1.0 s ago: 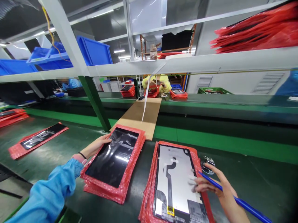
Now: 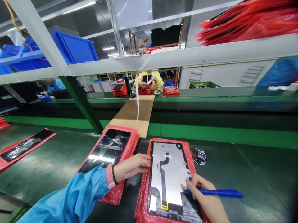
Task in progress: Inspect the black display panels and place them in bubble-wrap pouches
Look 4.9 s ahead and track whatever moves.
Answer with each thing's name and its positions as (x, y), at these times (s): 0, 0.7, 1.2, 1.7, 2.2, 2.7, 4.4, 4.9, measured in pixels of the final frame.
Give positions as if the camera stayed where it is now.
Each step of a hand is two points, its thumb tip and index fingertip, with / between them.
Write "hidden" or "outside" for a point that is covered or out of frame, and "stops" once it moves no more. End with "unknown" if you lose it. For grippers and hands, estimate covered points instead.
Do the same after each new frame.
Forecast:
blue pen: (215, 193) (216, 192) (237, 179) (242, 172) (225, 160) (206, 160) (233, 159) (242, 165)
black display panel: (171, 179) (173, 178) (175, 166) (177, 150) (172, 144) (162, 138) (191, 137) (200, 137)
left hand: (152, 166)/(153, 159) (163, 157)/(161, 151) (163, 144)/(161, 131) (162, 123)/(158, 114) (157, 119)/(155, 112) (147, 117)/(145, 111) (178, 158)/(202, 152) (162, 125)/(163, 130)
right hand: (185, 179)/(197, 194) (189, 178)/(192, 187) (216, 156)/(205, 153) (198, 149)/(192, 141) (192, 139)/(186, 135) (178, 148)/(177, 139) (207, 145)/(199, 139) unknown

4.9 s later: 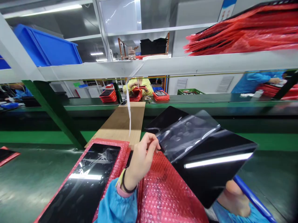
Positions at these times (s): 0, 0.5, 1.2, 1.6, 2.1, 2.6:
blue pen: (250, 187) (263, 197) (223, 186) (235, 196) (257, 202) (238, 191)
black display panel: (200, 154) (190, 146) (164, 134) (162, 146) (159, 154) (167, 174)
left hand: (157, 141)/(159, 146) (139, 130)/(141, 129) (125, 129)/(125, 129) (119, 125)/(120, 127) (122, 123)/(121, 126) (138, 129)/(138, 131)

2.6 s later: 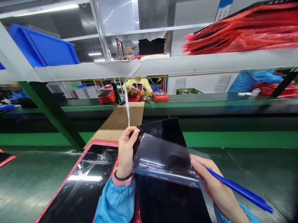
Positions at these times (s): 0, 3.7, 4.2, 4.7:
blue pen: (237, 189) hidden (249, 187) (214, 171)
black display panel: (167, 173) (194, 183) (186, 187) (174, 196)
left hand: (136, 129)/(137, 132) (143, 162)/(165, 149) (163, 157)/(164, 143) (158, 153)/(159, 152)

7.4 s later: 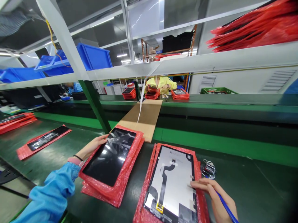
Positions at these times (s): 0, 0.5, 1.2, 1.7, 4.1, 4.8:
blue pen: (227, 208) (218, 213) (219, 206) (239, 210) (256, 188) (216, 174)
black display panel: (172, 185) (172, 185) (173, 188) (175, 180) (193, 143) (165, 121)
left hand: (110, 140)/(112, 136) (142, 157)/(145, 152) (159, 165)/(159, 161) (168, 163)/(169, 151) (155, 124)/(155, 124) (138, 123)/(140, 122)
right hand: (207, 184)/(200, 181) (184, 192)/(195, 210) (191, 187)/(200, 207) (211, 178)/(208, 179) (235, 169)/(213, 158) (188, 158)/(203, 131)

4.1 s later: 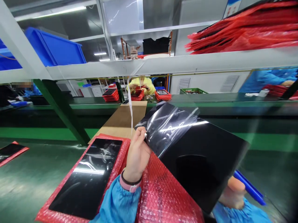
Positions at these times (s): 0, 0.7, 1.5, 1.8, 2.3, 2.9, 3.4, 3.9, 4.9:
blue pen: (249, 188) (214, 180) (238, 194) (242, 195) (230, 184) (202, 177) (219, 186) (254, 182) hidden
black display panel: (193, 155) (162, 133) (159, 147) (157, 147) (166, 163) (169, 165) (170, 159) (188, 171) (190, 169)
left hand: (143, 130)/(143, 131) (124, 132)/(126, 130) (120, 130)/(121, 134) (121, 130)/(121, 133) (131, 136)/(137, 140) (137, 143)/(144, 147) (143, 152)/(151, 157) (157, 161)/(149, 140) (171, 168)/(165, 141)
right hand: (227, 170)/(205, 161) (183, 166)/(193, 134) (197, 172)/(193, 158) (202, 169)/(195, 161) (194, 160)/(190, 157) (180, 170)/(196, 141) (192, 173)/(200, 165) (215, 165)/(231, 172) unknown

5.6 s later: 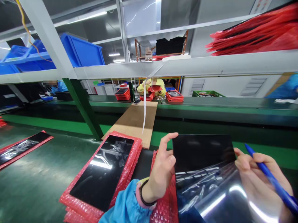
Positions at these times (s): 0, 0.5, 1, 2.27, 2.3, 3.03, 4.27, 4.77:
blue pen: (272, 180) (261, 168) (274, 179) (210, 190) (210, 190) (235, 183) (260, 209) outside
black display panel: (207, 180) (206, 184) (205, 185) (177, 206) (177, 206) (182, 209) (105, 174) (105, 174)
red bubble-wrap pouch: (165, 198) (165, 198) (165, 198) (177, 208) (176, 208) (183, 212) (107, 177) (107, 177)
left hand: (174, 155)/(175, 134) (174, 143)/(171, 128) (174, 142)/(172, 129) (154, 193)/(152, 179) (154, 193)/(152, 179) (170, 192)/(170, 174) (104, 144)/(102, 137) (160, 190)/(162, 175)
right hand: (234, 165)/(253, 161) (241, 160)/(250, 157) (239, 157)/(248, 157) (197, 177)/(199, 167) (197, 178)/(200, 167) (221, 169)/(219, 165) (236, 177)/(218, 172) (194, 215)/outside

